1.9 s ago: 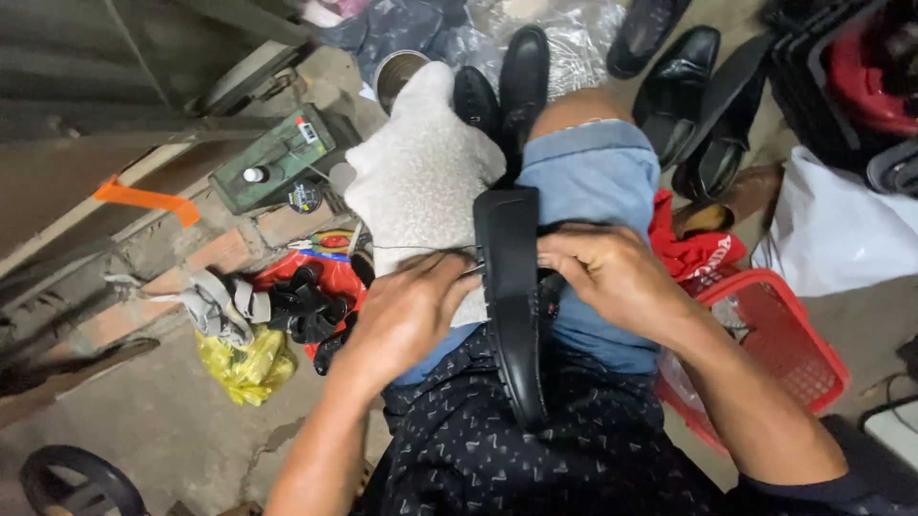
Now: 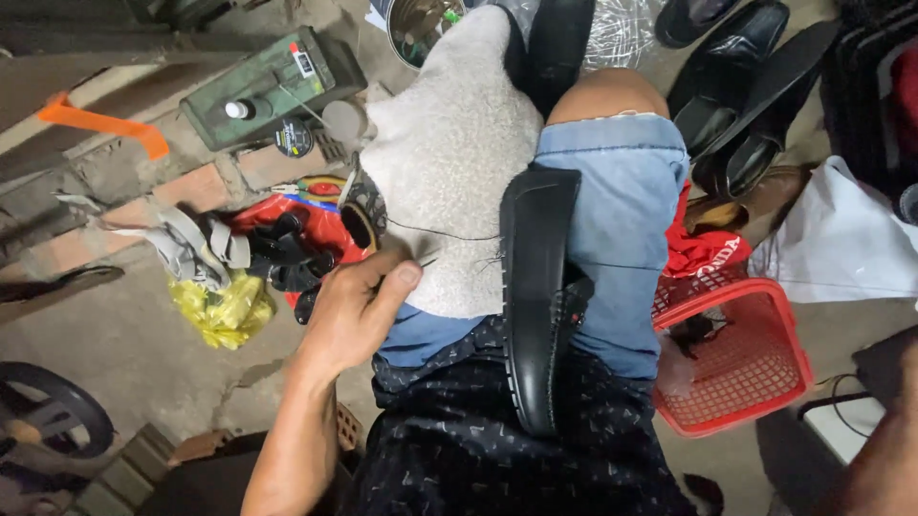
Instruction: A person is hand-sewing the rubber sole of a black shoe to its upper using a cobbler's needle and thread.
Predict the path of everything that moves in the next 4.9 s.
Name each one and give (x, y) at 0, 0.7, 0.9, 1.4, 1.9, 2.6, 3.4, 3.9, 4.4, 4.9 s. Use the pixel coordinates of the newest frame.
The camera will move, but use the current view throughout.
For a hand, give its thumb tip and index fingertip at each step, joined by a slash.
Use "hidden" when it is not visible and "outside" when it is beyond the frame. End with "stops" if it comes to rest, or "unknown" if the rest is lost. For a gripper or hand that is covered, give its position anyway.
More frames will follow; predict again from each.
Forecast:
black leather loafer with rubber sole: (539, 294) (526, 292) (539, 288) (524, 293) (540, 292) (535, 295) (525, 298) (518, 297) (526, 289) (526, 289)
cobbler's needle awl: (420, 265) (444, 287) (429, 294) (444, 325) (434, 290) (388, 354) (197, 411) (110, 367) (437, 317) (373, 313)
black sewing thread: (448, 235) (454, 243) (472, 246) (458, 245) (504, 267) (476, 284) (436, 271) (408, 249) (478, 300) (465, 274)
left hand: (411, 267)/(388, 300) (478, 276)/(485, 269) (466, 297)/(479, 289) (480, 313)/(461, 340) (473, 265)/(460, 252) (425, 372)/(428, 363) (216, 419)/(214, 443) (118, 344)/(115, 357) (473, 307)/(465, 244) (425, 299)/(427, 292)
right hand: (893, 300)/(884, 311) (536, 272)/(524, 256) (560, 264)/(543, 241) (530, 246)/(517, 245) (557, 242)/(546, 240) (550, 248)/(536, 253) (554, 272)/(581, 291) (545, 288)/(543, 278) (614, 311)/(607, 289) (606, 305)/(612, 319)

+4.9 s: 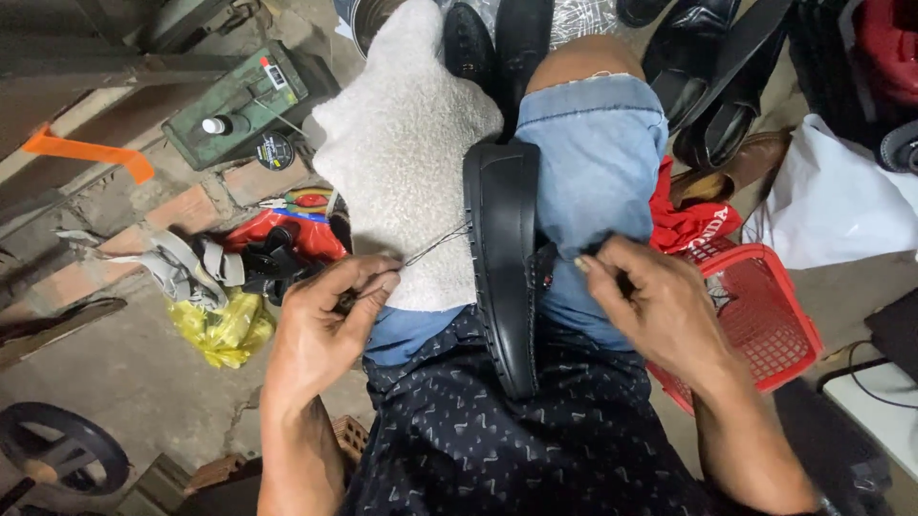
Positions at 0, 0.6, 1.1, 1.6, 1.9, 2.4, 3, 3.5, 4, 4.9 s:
cobbler's needle awl: (351, 297) (276, 295) (420, 279) (447, 272) (456, 266) (443, 304) (465, 251) (451, 286) (459, 280) (468, 273)
black sewing thread: (435, 245) (420, 239) (597, 227) (592, 237) (598, 243) (413, 243) stops
left hand: (403, 280)/(404, 272) (310, 280)/(308, 281) (449, 267)/(446, 205) (439, 263)/(458, 253) (456, 252)/(477, 241) (453, 285)/(479, 274) (446, 301)/(450, 247) (425, 328)/(443, 289) (424, 323)/(448, 282) (445, 306)/(478, 258)
right hand: (588, 274)/(596, 288) (627, 257)/(628, 295) (862, 227)/(787, 259) (742, 194)/(744, 230) (718, 199)/(717, 231) (527, 282)/(510, 241) (527, 261)/(501, 240) (508, 289)/(498, 255) (511, 290)/(500, 240) (513, 276)/(505, 270)

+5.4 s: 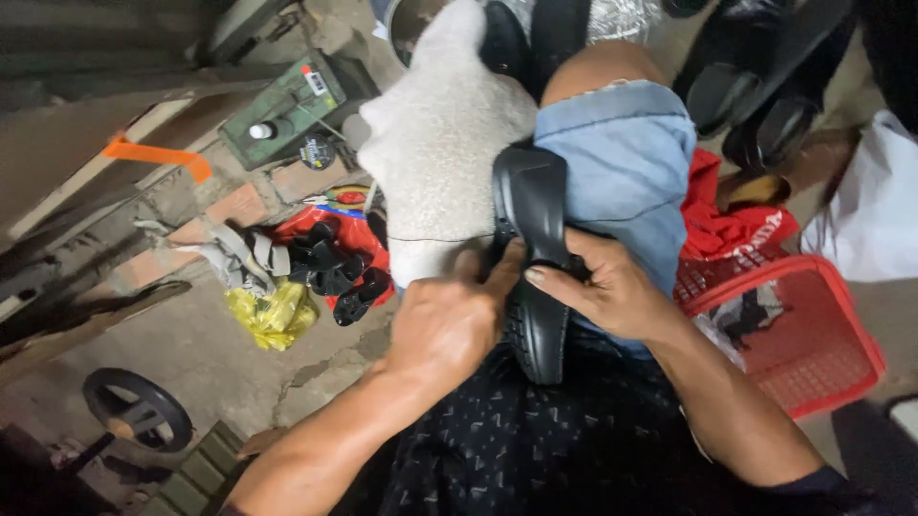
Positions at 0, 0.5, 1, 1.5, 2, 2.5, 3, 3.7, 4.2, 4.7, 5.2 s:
black leather loafer with rubber sole: (534, 262) (520, 281) (520, 281) (520, 281) (537, 291) (541, 289) (536, 291) (529, 289) (531, 279) (532, 272) (535, 272)
cobbler's needle awl: (502, 267) (470, 267) (483, 270) (485, 275) (499, 268) (497, 272) (487, 277) (435, 273) (456, 288) (455, 297) (422, 328)
black sewing thread: (445, 239) (445, 239) (445, 239) (577, 258) (430, 247) (435, 244) (443, 240) (457, 241) stops
left hand: (486, 293)/(520, 248) (461, 291)/(470, 276) (461, 287)/(487, 264) (487, 285)/(480, 279) (475, 282)/(491, 274) (478, 276)/(481, 287) (498, 301)/(471, 267) (438, 279)/(428, 297) (486, 291)/(469, 273) (486, 284)/(471, 310) (455, 307)/(442, 335)
right hand: (535, 275)/(519, 230) (703, 243)/(693, 202) (587, 245)/(596, 238) (602, 250)/(591, 228) (550, 261)/(533, 257) (561, 271)/(540, 273) (573, 266)/(553, 263) (584, 233)/(572, 218) (532, 248)/(523, 238) (523, 218)/(520, 225) (530, 218)/(523, 225)

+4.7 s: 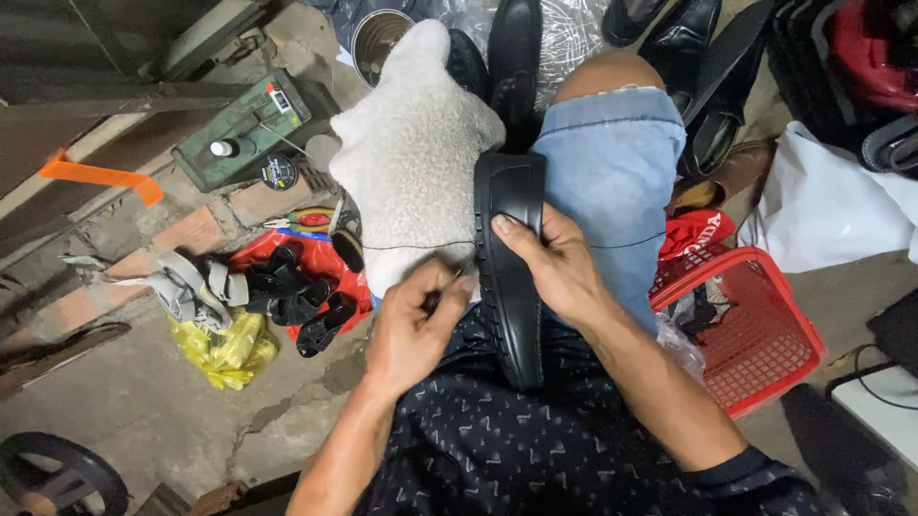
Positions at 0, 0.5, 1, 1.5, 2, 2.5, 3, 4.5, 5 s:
cobbler's needle awl: (436, 297) (404, 329) (391, 297) (439, 303) (331, 351) (262, 403) (413, 307) (441, 293) (434, 279)
black sewing thread: (426, 247) (432, 245) (449, 245) (432, 243) (427, 272) (409, 276) (454, 261) (594, 256) (595, 251)
left hand: (466, 281)/(453, 309) (437, 305)/(425, 335) (431, 266)/(419, 284) (448, 280)/(465, 248) (359, 354)/(374, 348) (286, 393)/(277, 389) (452, 291)/(448, 240) (447, 279)/(479, 265) (450, 272)/(473, 256)
right hand: (498, 215)/(494, 224) (505, 215)/(497, 223) (520, 223)/(517, 239) (533, 231)/(529, 240) (516, 236)/(519, 253) (532, 269)/(542, 272) (570, 267)/(594, 299) (725, 209)/(730, 235) (661, 216)/(664, 213)

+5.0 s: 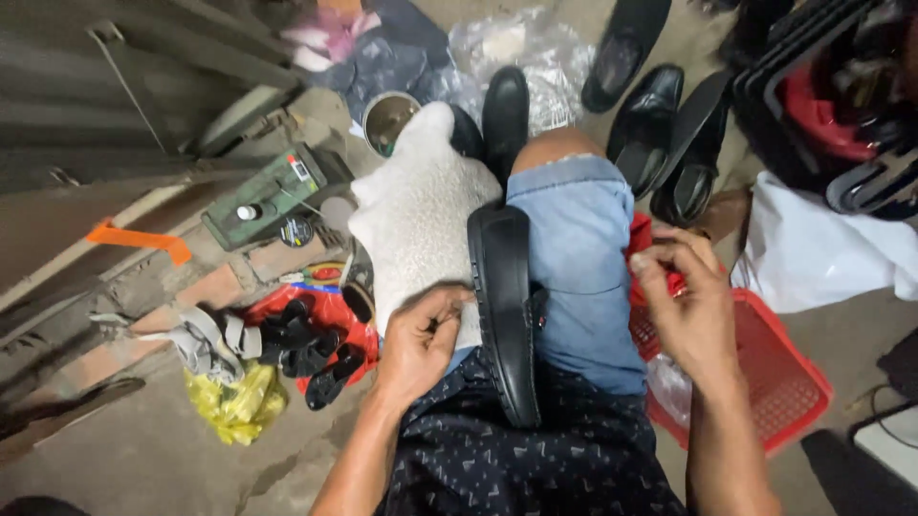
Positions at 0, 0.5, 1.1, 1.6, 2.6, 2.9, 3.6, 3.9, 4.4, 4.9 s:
black leather loafer with rubber sole: (503, 312) (503, 312) (503, 312) (503, 312) (531, 309) (538, 311) (535, 316) (516, 319) (502, 307) (502, 290)
cobbler's needle awl: (436, 322) (432, 318) (431, 318) (430, 318) (464, 339) (504, 346) (500, 362) (475, 338) (465, 315) (472, 299)
black sewing thread: (581, 292) hidden hidden hidden (425, 325) stops
left hand: (451, 316)/(472, 300) (451, 311)/(472, 296) (453, 309)/(472, 294) (451, 307)/(470, 293) (446, 382)/(453, 342) (473, 383)/(495, 350) (463, 403)/(487, 369) (438, 382)/(460, 344) (421, 358)/(459, 315) (442, 352)/(477, 296)
right hand: (639, 260)/(642, 257) (552, 275)/(588, 217) (553, 275)/(592, 219) (553, 275)/(590, 219) (548, 322)/(538, 301) (556, 329)/(550, 311) (548, 349)/(542, 334) (511, 338)/(515, 321) (499, 326)/(489, 299) (506, 300)/(496, 291)

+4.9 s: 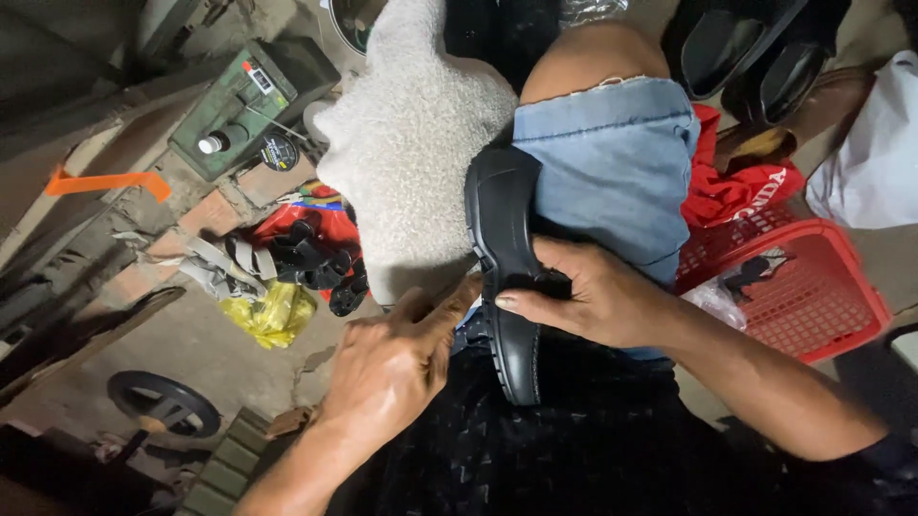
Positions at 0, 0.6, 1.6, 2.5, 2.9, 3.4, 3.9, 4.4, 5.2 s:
black leather loafer with rubber sole: (505, 272) (500, 290) (489, 315) (498, 306) (496, 314) (492, 301) (494, 302) (496, 299) (505, 292)
cobbler's needle awl: (470, 278) (470, 284) (451, 303) (458, 308) (447, 322) (361, 305) (357, 317) (428, 320) (427, 329)
black sewing thread: (423, 265) (423, 265) (540, 224) hidden hidden (423, 260) (439, 260) (457, 250) (460, 246)
left hand: (437, 339)/(475, 276) (452, 317)/(480, 285) (449, 320)/(445, 314) (458, 315)/(459, 304) (465, 345)/(466, 318) (410, 322)/(362, 321) (313, 292)/(394, 309) (451, 328)/(439, 319) (457, 316)/(447, 307)
right hand: (505, 303)/(494, 283) (492, 325)/(481, 290) (599, 302)/(576, 284) (531, 289)/(501, 274) (546, 287)/(524, 296) (528, 271)/(512, 284) (585, 237)/(583, 218) (484, 278)/(474, 266) (504, 261)/(488, 241)

